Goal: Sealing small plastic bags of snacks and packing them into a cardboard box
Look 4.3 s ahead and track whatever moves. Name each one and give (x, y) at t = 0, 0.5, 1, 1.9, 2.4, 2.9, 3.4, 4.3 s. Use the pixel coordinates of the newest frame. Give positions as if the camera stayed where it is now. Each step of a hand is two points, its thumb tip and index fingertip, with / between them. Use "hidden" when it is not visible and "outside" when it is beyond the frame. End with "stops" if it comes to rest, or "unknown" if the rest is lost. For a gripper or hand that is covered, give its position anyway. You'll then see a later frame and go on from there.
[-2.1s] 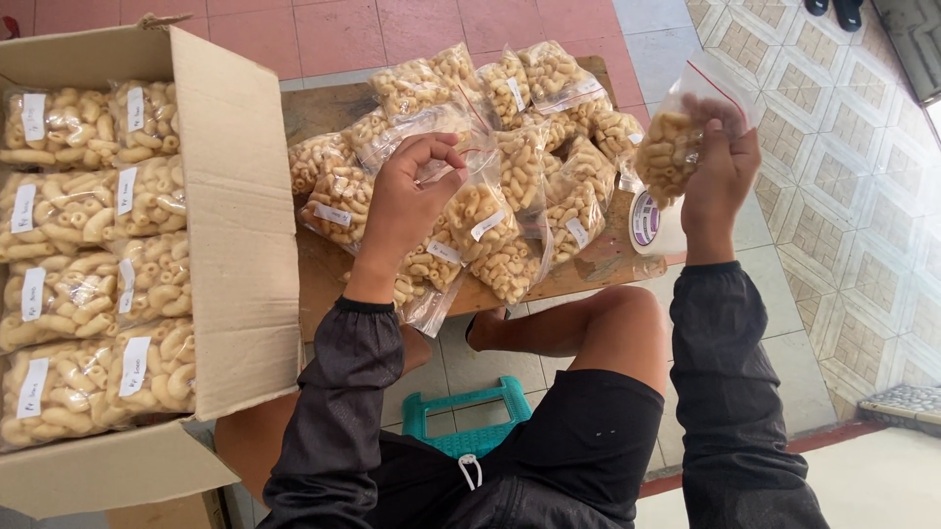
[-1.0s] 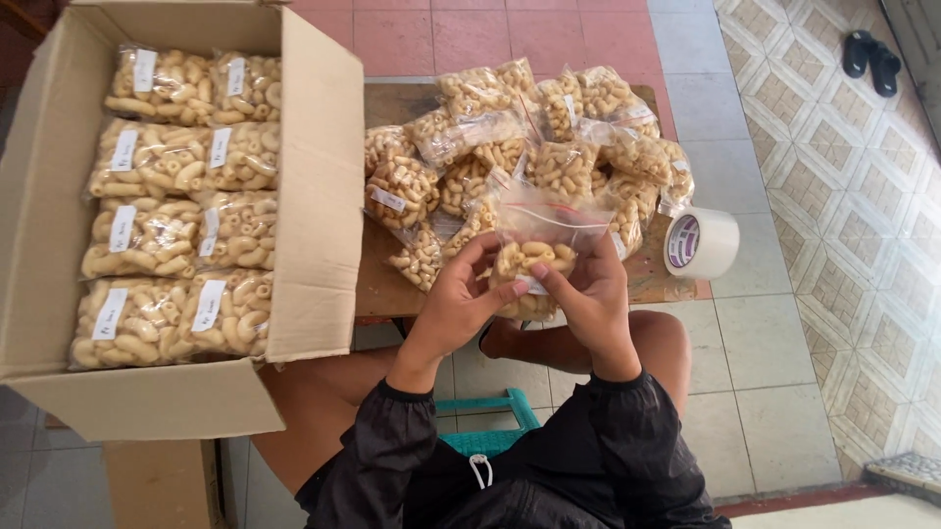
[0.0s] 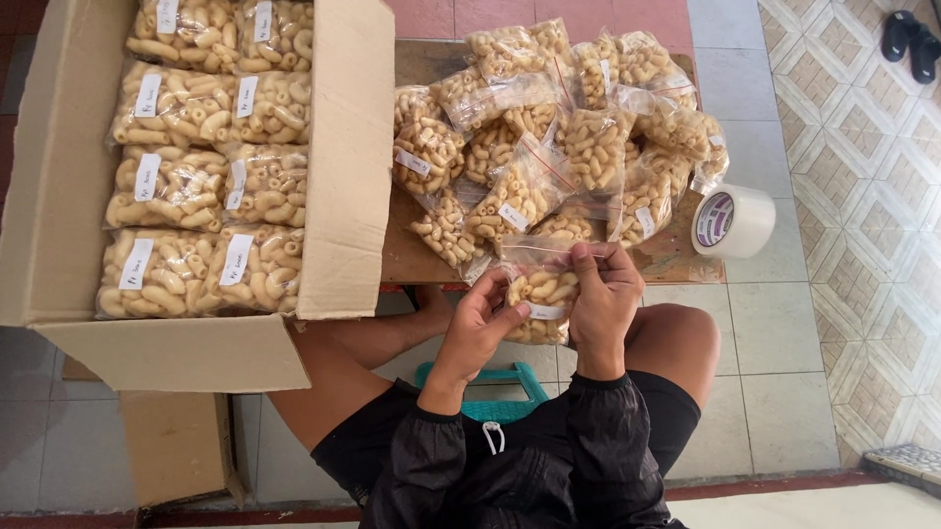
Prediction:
small zip bag of macaroni snacks with white label: (541, 294) (536, 292) (533, 294) (538, 282) (553, 291) (560, 297) (570, 299) (563, 300)
left hand: (530, 306)/(523, 275) (514, 283)/(496, 239) (511, 252)/(513, 245) (543, 270)/(544, 267) (548, 280)/(544, 279) (533, 286)/(529, 286) (532, 288)/(527, 288) (518, 288)/(511, 288)
right hand: (581, 243)/(579, 252) (575, 253)/(573, 262) (582, 258)/(567, 259) (545, 259)/(542, 273) (583, 265)/(569, 279) (606, 270)/(588, 285) (622, 271)/(601, 287) (615, 273)/(592, 283)

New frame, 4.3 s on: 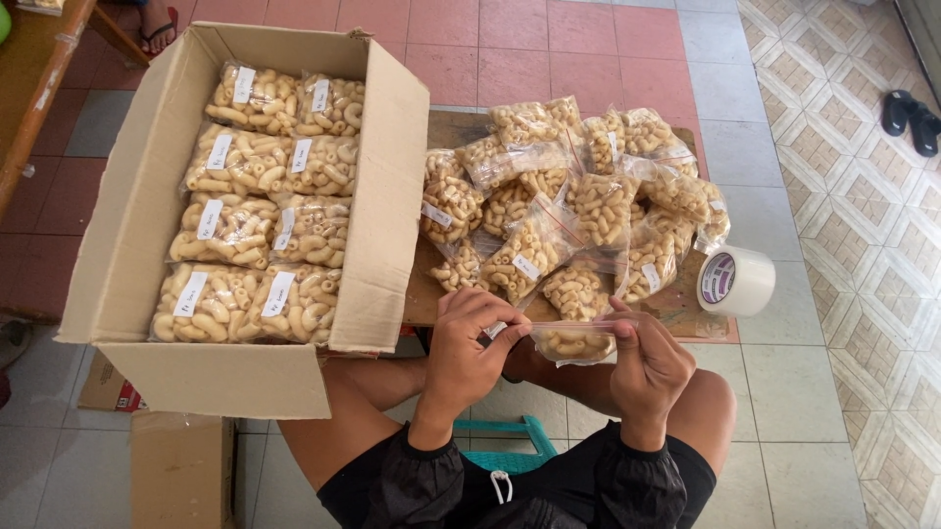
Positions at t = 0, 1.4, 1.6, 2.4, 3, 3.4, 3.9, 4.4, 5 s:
small zip bag of macaroni snacks with white label: (573, 341) (548, 346) (546, 344) (530, 309) (531, 315) (533, 316) (531, 309) (529, 307) (547, 317)
left hand: (532, 328)/(526, 328) (514, 298)/(536, 299) (511, 301)/(532, 295) (486, 279)/(499, 280) (500, 289)/(518, 292) (505, 286)/(522, 296) (504, 285)/(514, 291) (498, 274)/(507, 281) (522, 295)/(533, 296)
right hand: (622, 318)/(601, 326) (619, 326)/(591, 343) (625, 316)/(600, 334) (545, 309)/(556, 285) (566, 297)/(566, 301) (561, 299)/(570, 302) (529, 304)/(552, 288) (551, 302)/(556, 294) (524, 309)/(537, 289)

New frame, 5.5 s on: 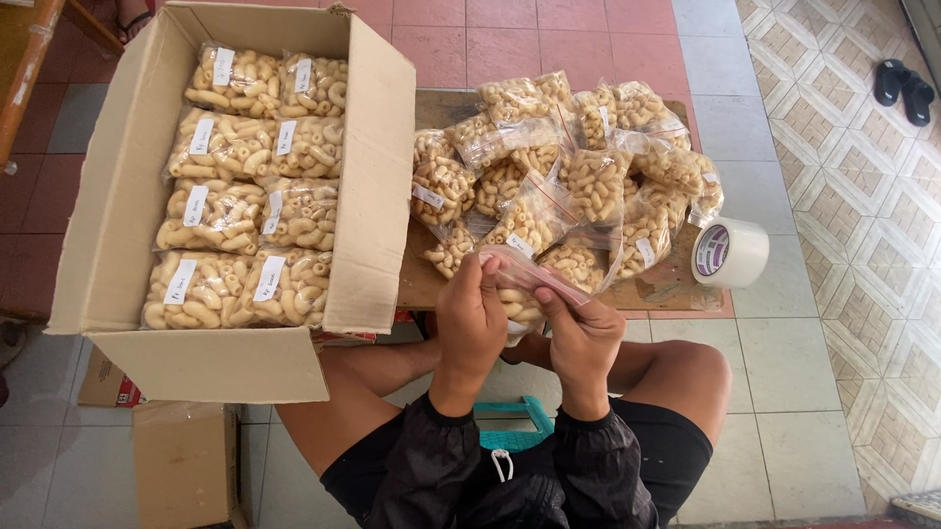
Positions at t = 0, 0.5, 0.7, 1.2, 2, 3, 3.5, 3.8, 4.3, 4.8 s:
small zip bag of macaroni snacks with white label: (522, 295) (529, 293) (532, 295) (534, 293) (530, 299) (499, 277) (309, 245) (157, 237) (133, 309) (134, 297)
left hand: (491, 262)/(502, 267) (490, 262)/(501, 266) (500, 263)/(511, 267) (510, 263)/(520, 265) (519, 275)/(519, 288) (447, 270)/(429, 211) (288, 297)/(235, 244) (116, 354)/(76, 323) (161, 320)/(111, 272) (168, 313)/(137, 269)
right hand: (536, 290)/(544, 279) (578, 274)/(573, 270) (586, 277)/(575, 277) (556, 280)/(579, 269) (557, 269)/(599, 243) (505, 328)/(542, 253) (358, 273)/(350, 184) (195, 239)/(183, 159) (139, 287)/(95, 237) (123, 376)/(96, 265)

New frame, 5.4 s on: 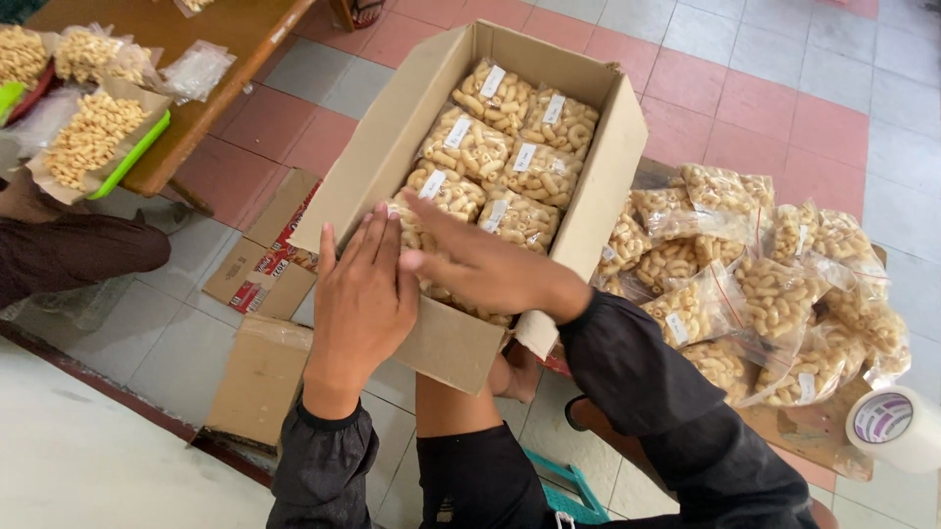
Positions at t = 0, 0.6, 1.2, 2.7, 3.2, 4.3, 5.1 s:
small zip bag of macaroni snacks with white label: (407, 235) (428, 261) (411, 246) stops
left hand: (409, 264)/(397, 217) (485, 228)/(447, 162) (405, 186)/(391, 134) (266, 208)/(189, 178) (587, 295)/(590, 256) (656, 415)/(667, 418) (644, 417)/(655, 418)
right hand: (390, 254)/(408, 199) (776, 265)/(658, 221) (711, 279)/(674, 259) (595, 306)/(597, 269) (865, 396)/(880, 378) (793, 329)/(842, 309) (722, 311)/(727, 311)

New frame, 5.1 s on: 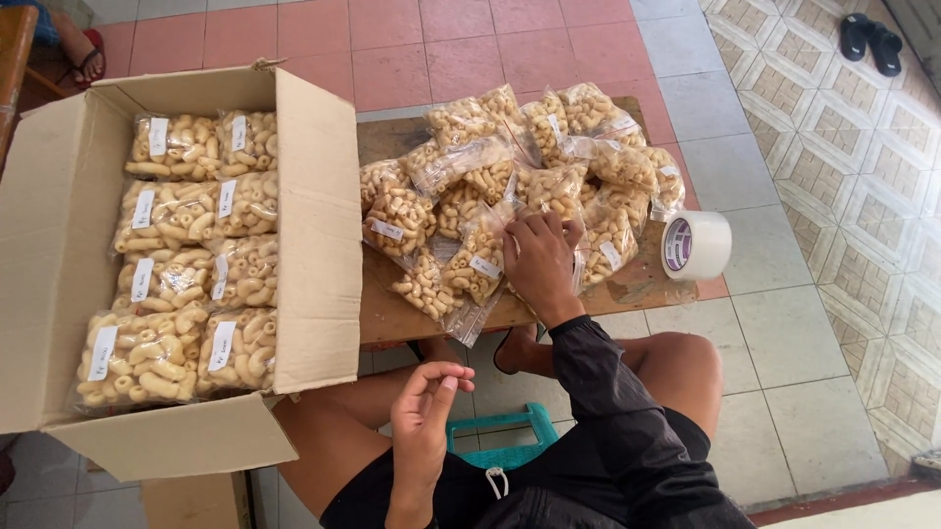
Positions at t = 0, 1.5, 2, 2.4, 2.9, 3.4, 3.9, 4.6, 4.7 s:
small zip bag of macaroni snacks: (620, 163) (493, 321) (492, 321) (484, 323) (480, 329) (491, 343) (491, 345) stops
left hand: (453, 379)/(464, 373) (458, 306)/(468, 308) (449, 320)/(456, 319) (428, 321)/(451, 328) (423, 316)/(440, 315) (435, 320)/(458, 330) (443, 319)/(454, 306) (435, 320)/(448, 330) (437, 319)/(449, 332)
right hand: (504, 234)/(509, 232) (507, 303)/(499, 281) (516, 299)/(501, 297) (456, 323)/(486, 297) (490, 342)/(489, 274) (489, 305)/(488, 303) (488, 312)/(489, 304) (483, 316)/(485, 316) (486, 316)/(487, 317)

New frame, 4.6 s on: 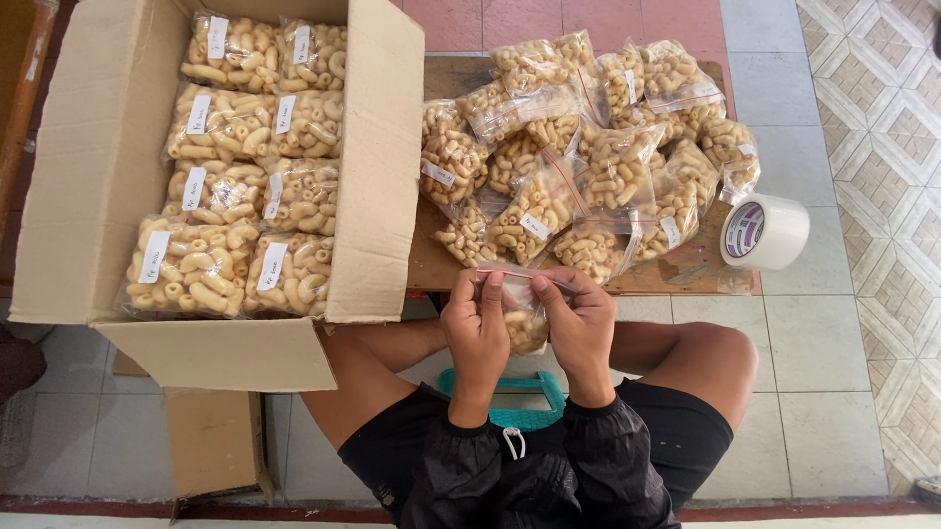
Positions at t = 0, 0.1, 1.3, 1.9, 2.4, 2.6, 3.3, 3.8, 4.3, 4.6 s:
small zip bag of macaroni snacks: (525, 313) (525, 314) (547, 306) (541, 320) (551, 310) (552, 316) (554, 325) (539, 341) (546, 327) (547, 325)
left hand: (491, 273)/(501, 286) (493, 272)/(502, 288) (552, 297)/(544, 268) (539, 300)/(507, 266) (516, 291)/(485, 262) (509, 292)/(493, 274) (542, 303)/(553, 297) (524, 296)/(540, 286) (525, 292)/(538, 279) (527, 291)/(537, 295)
right hand: (536, 276)/(538, 277) (539, 277)/(539, 279) (573, 288)/(575, 296) (571, 290)/(566, 298) (589, 284)/(590, 296) (595, 288)/(591, 300) (581, 317)/(577, 240) (539, 321)/(513, 293) (578, 287)/(580, 281) (570, 285)/(575, 280)

